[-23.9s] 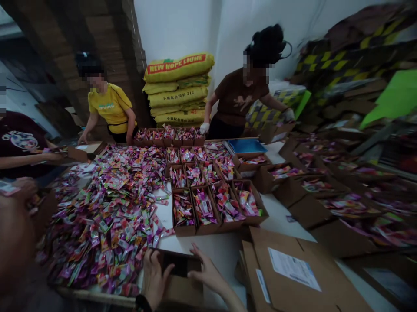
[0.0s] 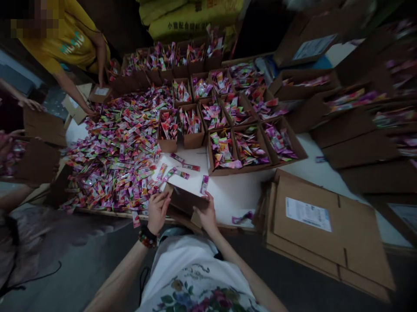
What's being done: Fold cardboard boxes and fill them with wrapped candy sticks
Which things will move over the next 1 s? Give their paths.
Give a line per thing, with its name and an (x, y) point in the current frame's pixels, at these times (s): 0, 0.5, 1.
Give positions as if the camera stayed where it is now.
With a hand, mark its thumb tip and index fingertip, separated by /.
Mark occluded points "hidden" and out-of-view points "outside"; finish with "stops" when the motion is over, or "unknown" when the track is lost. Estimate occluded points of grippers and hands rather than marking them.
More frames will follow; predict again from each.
left hand: (168, 198)/(171, 199) (185, 201)/(171, 181) (187, 220)/(191, 191)
right hand: (194, 205)/(204, 192) (192, 240)/(182, 203) (188, 223)/(187, 198)

